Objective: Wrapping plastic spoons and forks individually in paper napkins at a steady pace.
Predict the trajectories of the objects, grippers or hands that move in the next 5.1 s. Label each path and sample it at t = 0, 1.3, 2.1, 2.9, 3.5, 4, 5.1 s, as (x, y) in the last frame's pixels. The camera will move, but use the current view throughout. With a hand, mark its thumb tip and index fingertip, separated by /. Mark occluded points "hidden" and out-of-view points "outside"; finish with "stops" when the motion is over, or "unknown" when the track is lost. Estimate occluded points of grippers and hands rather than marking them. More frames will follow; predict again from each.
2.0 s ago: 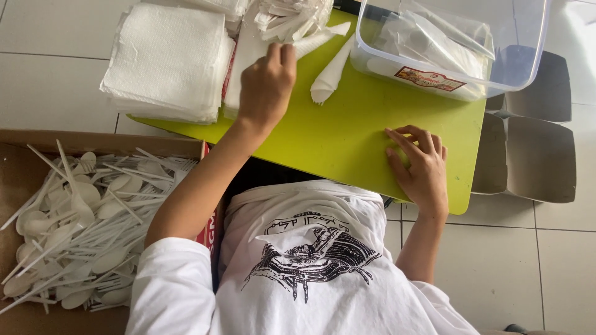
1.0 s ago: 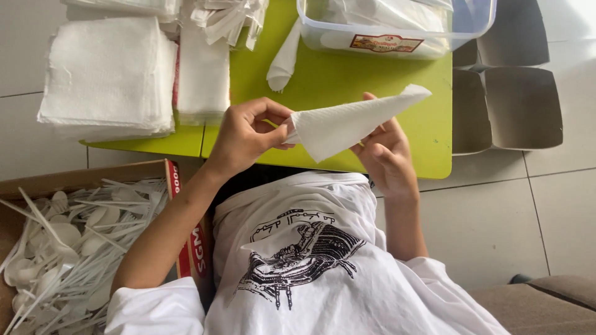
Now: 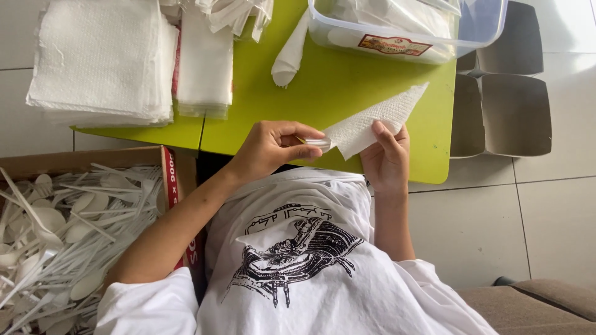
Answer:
white paper napkin: (374, 123) (365, 132) (373, 127) (384, 119) (380, 119) (368, 137) (327, 141)
white plastic fork: (352, 130) hidden hidden (363, 129) (362, 137) (353, 144) (321, 143)
left hand: (319, 154)/(322, 132) (314, 144)/(324, 139) (321, 152)/(326, 134) (323, 160)/(336, 130) (322, 166)/(341, 142) (307, 157)/(333, 142) (287, 138)/(294, 105)
right hand: (377, 125)/(381, 114) (377, 133)/(375, 113) (380, 129)/(380, 113) (377, 130)/(379, 112) (376, 129)/(377, 114) (377, 132)/(382, 120) (351, 136)/(345, 135)

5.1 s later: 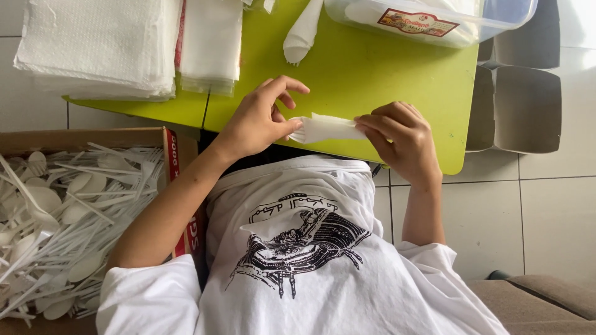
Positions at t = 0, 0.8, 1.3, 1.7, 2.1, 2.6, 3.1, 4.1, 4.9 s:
white paper napkin: (337, 128) (331, 121) (341, 123) (346, 92) (341, 87) (364, 88) (347, 99) (372, 90) (318, 133)
white plastic fork: (331, 130) (328, 123) hidden hidden hidden hidden hidden (304, 97) (304, 97)
left hand: (295, 123)/(304, 89) (293, 119)/(299, 92) (296, 108)/(303, 105) (296, 101)/(301, 106) (293, 95)/(304, 87) (321, 125)/(328, 94) (305, 118)/(312, 110) (290, 98)/(284, 79) (299, 145)/(313, 128)
right hand: (362, 124)/(357, 123) (360, 120)/(354, 100) (362, 128)/(367, 113) (374, 97)/(381, 95) (359, 117)/(362, 107) (375, 108)/(366, 103) (349, 137)/(351, 106) (378, 119)/(372, 104) (371, 145)/(395, 84)

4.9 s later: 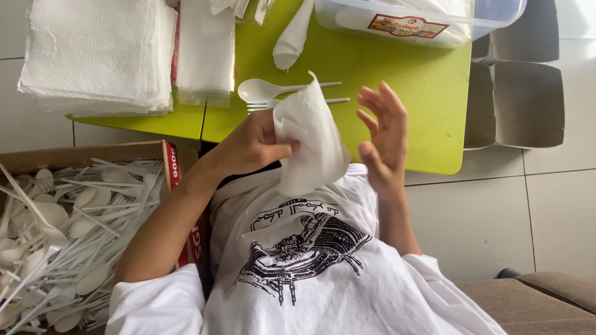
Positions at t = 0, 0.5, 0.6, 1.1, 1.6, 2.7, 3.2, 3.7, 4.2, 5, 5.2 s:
white paper napkin: (312, 138) (331, 147) (336, 143) (314, 112) (321, 102) (315, 97) (329, 101) (326, 156) (307, 156) (313, 153) (312, 153)
left hand: (294, 151)/(307, 134) (326, 166)/(315, 75) (325, 150)/(317, 82) (280, 88)/(286, 87) (272, 85)/(272, 87) (264, 82)/(250, 80) (301, 87)/(295, 57) (330, 135)/(328, 96) (300, 113)/(309, 113) (308, 118)/(315, 113) (306, 117)/(313, 115)
right hand: (362, 148)/(385, 86) (352, 124)/(352, 130) (356, 123)/(353, 130) (329, 154)/(340, 126) (353, 144)/(360, 115) (361, 133)/(377, 102) (385, 98)/(377, 86) (338, 125)/(345, 78) (322, 118)/(323, 113) (325, 119)/(332, 106) (322, 119)/(327, 111)

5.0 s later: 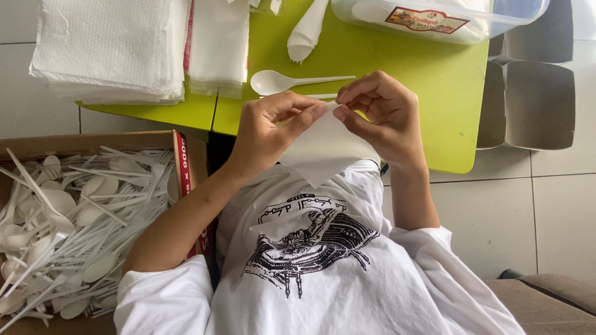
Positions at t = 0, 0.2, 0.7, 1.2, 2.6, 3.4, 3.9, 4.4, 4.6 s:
white paper napkin: (324, 147) (323, 146) (323, 144) (356, 132) (412, 116) (410, 107) (443, 102) (435, 97) (425, 99)
white plastic spoon: (291, 82) (291, 82) (291, 82) (291, 82) (291, 82) (291, 82) (291, 82) (301, 81) (303, 85)
left hand: (321, 111)/(328, 105) (319, 110)/(326, 107) (320, 108)/(326, 103) (314, 128)/(312, 113) (372, 142)/(387, 75) (394, 174)/(402, 107) (392, 152)/(425, 97) (287, 109)/(293, 70) (287, 105)/(291, 82)
right hand: (337, 112)/(345, 99) (334, 112)/(340, 104) (336, 109)/(341, 101) (384, 92)/(396, 77) (468, 98)/(497, 66) (402, 138)/(416, 90) (427, 151)/(428, 116) (429, 143)/(435, 109) (422, 148)/(424, 111)

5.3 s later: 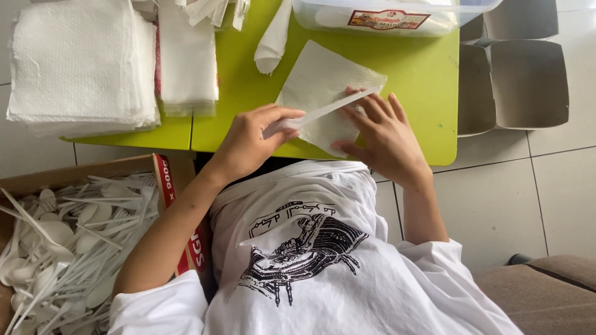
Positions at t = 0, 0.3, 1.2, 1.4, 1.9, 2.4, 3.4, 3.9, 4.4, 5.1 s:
white paper napkin: (328, 93) (317, 90) (317, 90) (317, 90) (317, 90) (317, 90) (317, 90) (317, 90) (317, 90) (309, 85)
white plastic spoon: (315, 114) (307, 122) (293, 121) (287, 122) (286, 113) (319, 126) (317, 119) (317, 121) stops
white plastic fork: (315, 116) (307, 123) (293, 123) (287, 123) (284, 112) (319, 127) (317, 120) (317, 122) stops
left hand: (300, 132)/(305, 114) (293, 142)/(299, 120) (283, 123)/(290, 104) (278, 117)/(285, 104) (267, 107)/(273, 101) (300, 129)/(310, 125) (302, 121)/(305, 124) (302, 124)/(308, 126) (295, 132)/(306, 131) (290, 137)/(309, 132)
right hand: (335, 147)/(338, 105) (366, 124)/(387, 73) (344, 126)/(341, 127) (340, 125)/(336, 126) (346, 122)/(338, 123) (355, 122)/(346, 120) (371, 119)/(353, 115) (373, 118)/(352, 115) (364, 125)/(347, 122) (328, 148)/(319, 135)

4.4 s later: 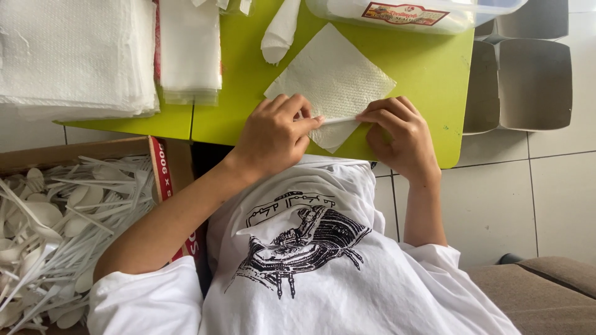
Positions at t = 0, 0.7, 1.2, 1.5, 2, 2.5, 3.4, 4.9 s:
left hand: (303, 127)/(314, 127) (297, 132)/(317, 128) (296, 128)/(310, 117) (293, 133)/(315, 125) (294, 133)/(313, 126) (294, 134)/(311, 125) (281, 114)/(277, 110) (282, 111)/(280, 108)
right hand: (375, 125)/(358, 121) (335, 146)/(328, 133) (332, 116)/(330, 114) (337, 105)/(331, 100) (334, 149)/(328, 141) (329, 134)/(325, 121) (349, 121)/(336, 116) (359, 111)/(349, 107)

